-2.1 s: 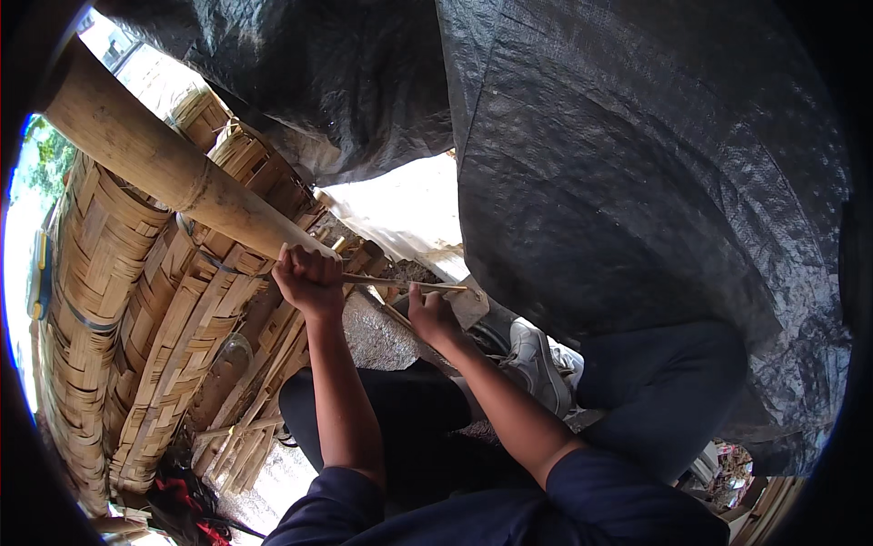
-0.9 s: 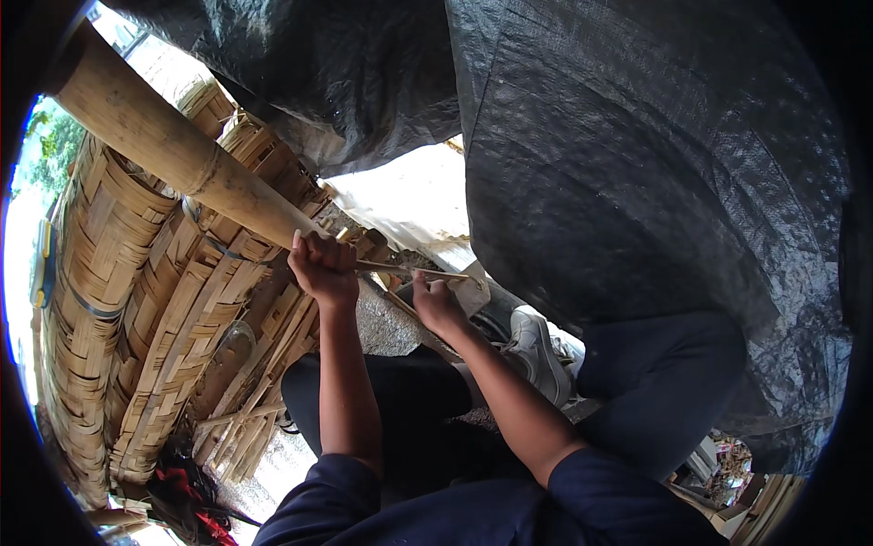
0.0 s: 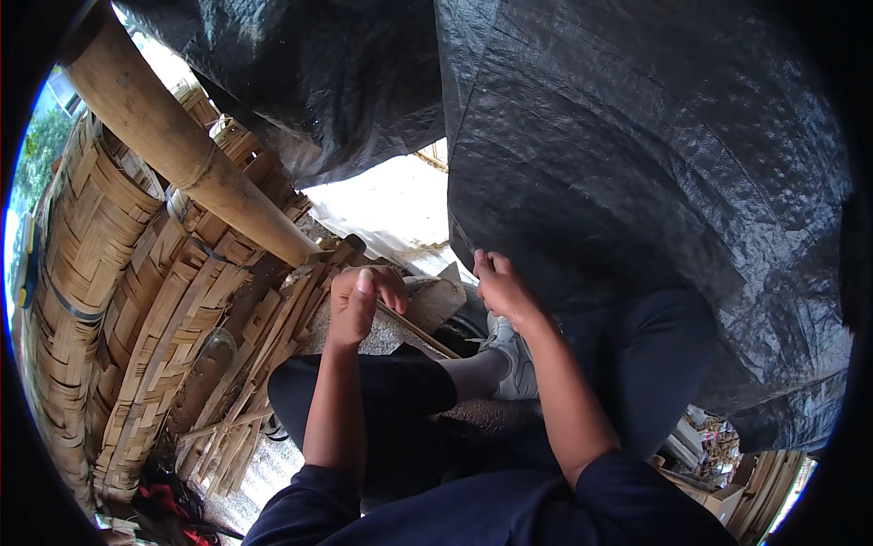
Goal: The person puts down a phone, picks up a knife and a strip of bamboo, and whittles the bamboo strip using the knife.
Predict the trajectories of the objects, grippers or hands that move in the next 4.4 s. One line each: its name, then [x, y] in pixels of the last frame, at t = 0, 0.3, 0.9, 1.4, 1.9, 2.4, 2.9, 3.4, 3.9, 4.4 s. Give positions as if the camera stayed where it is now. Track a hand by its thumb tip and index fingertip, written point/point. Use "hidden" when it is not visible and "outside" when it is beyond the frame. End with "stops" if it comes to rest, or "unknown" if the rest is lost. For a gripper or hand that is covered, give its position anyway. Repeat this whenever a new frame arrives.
short bamboo strip: [393, 289] [410, 285] [403, 293] [407, 289] [390, 284] [388, 280] stops
green-handled knife: [473, 254] [456, 251] [436, 273] [428, 283] [392, 288] [418, 293] [402, 288] [374, 286] [383, 288] [396, 283]
left hand: [365, 277]/[383, 301] [367, 276]/[386, 292] [356, 280]/[370, 309] [355, 285]/[369, 309] [316, 281]/[340, 298] [320, 276]/[343, 294] [312, 274]/[340, 291] unknown
right hand: [479, 253]/[478, 277] [464, 259]/[465, 282] [440, 272]/[444, 296] [431, 283]/[433, 308] [402, 299]/[409, 310] [416, 298]/[423, 308] [405, 300]/[411, 310] [385, 300]/[393, 313] [391, 296]/[398, 308] [402, 293]/[407, 301]

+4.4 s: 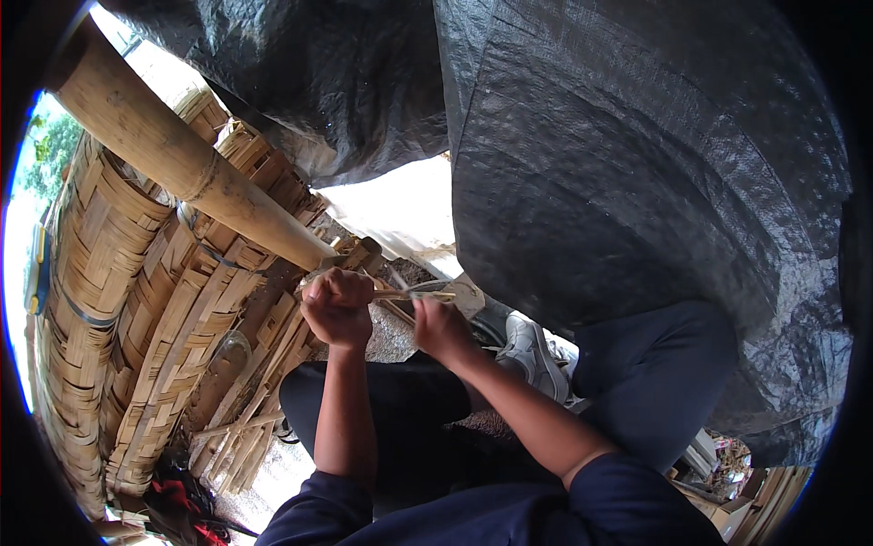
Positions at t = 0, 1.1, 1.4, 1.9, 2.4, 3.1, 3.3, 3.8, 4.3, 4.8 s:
short bamboo strip: [391, 293] [404, 275] [400, 276] [405, 278] [405, 296] [392, 306] [386, 307] [391, 302] [388, 298] [382, 300]
green-handled knife: [411, 292] [430, 274] [428, 276] [432, 276] [420, 285] [420, 301] [398, 304] [417, 297] [417, 299] [411, 296]
left hand: [304, 291]/[334, 304] [320, 509]/outside outside outside [371, 275]/[368, 241] [334, 292]/[346, 269] [346, 292]/[361, 278] [331, 288]/[348, 276] [328, 284]/[345, 275] [324, 288]/[340, 278]
right hand: [417, 303]/[422, 311] [408, 290]/[420, 289] [406, 291]/[417, 286] [412, 293]/[428, 293] [413, 293]/[419, 286] [423, 304]/[429, 316] [411, 306]/[415, 315] [423, 308]/[428, 319] stops

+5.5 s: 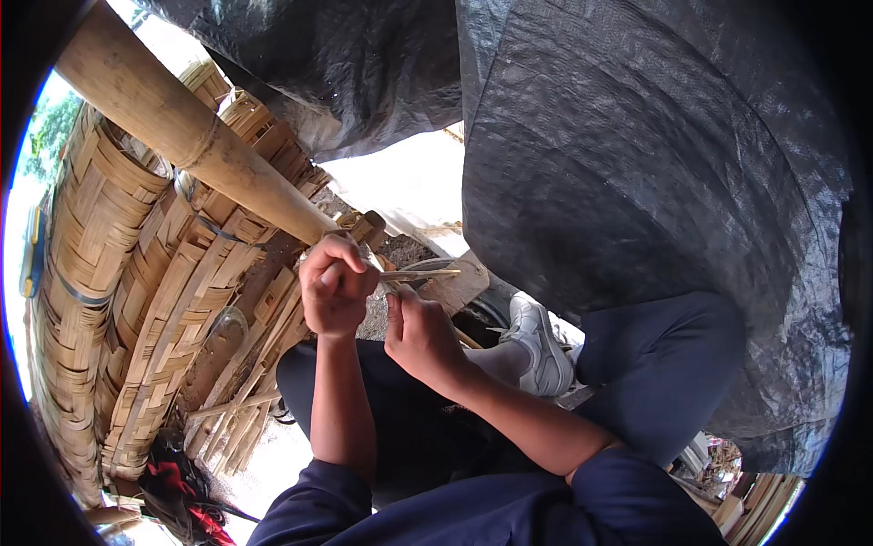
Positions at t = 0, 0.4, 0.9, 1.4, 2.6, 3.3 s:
green-handled knife: [387, 280] [431, 273] [436, 280] [444, 282] [434, 261] [465, 283]
left hand: [326, 270]/[349, 266] [328, 267]/[353, 266] [333, 269]/[358, 271] [336, 269]/[370, 279] unknown
right hand: [390, 299]/[401, 312] [434, 284]/[439, 296] [434, 285]/[439, 296] [447, 285]/[450, 297] [443, 263]/[448, 279] [455, 283]/[456, 290]

